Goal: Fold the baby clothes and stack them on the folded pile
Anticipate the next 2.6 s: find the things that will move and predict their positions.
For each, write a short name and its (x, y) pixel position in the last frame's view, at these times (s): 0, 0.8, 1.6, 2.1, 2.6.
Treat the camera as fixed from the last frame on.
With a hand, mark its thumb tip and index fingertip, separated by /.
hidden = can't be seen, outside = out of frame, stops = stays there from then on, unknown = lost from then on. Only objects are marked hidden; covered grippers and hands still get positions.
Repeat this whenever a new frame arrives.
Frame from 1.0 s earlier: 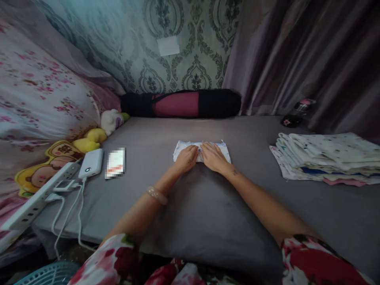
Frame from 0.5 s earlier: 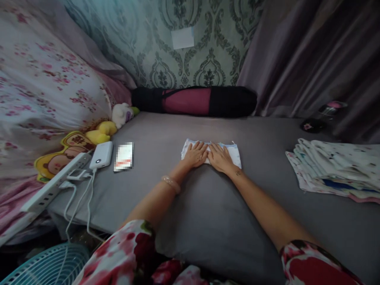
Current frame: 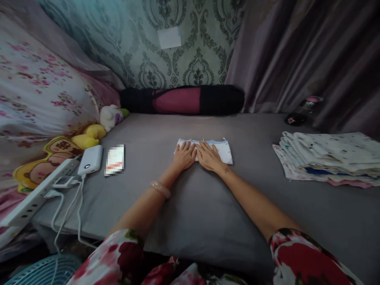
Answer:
white patterned baby garment: (204, 151) (201, 150) (203, 152) (203, 150) (207, 130)
left hand: (196, 151)/(195, 145) (193, 148)/(191, 142) (185, 144)/(187, 141) (184, 141)/(184, 139) (180, 128)/(186, 125)
right hand: (198, 152)/(196, 144) (209, 149)/(211, 142) (220, 145)/(219, 143) (222, 144)/(221, 143) (230, 131)/(225, 127)

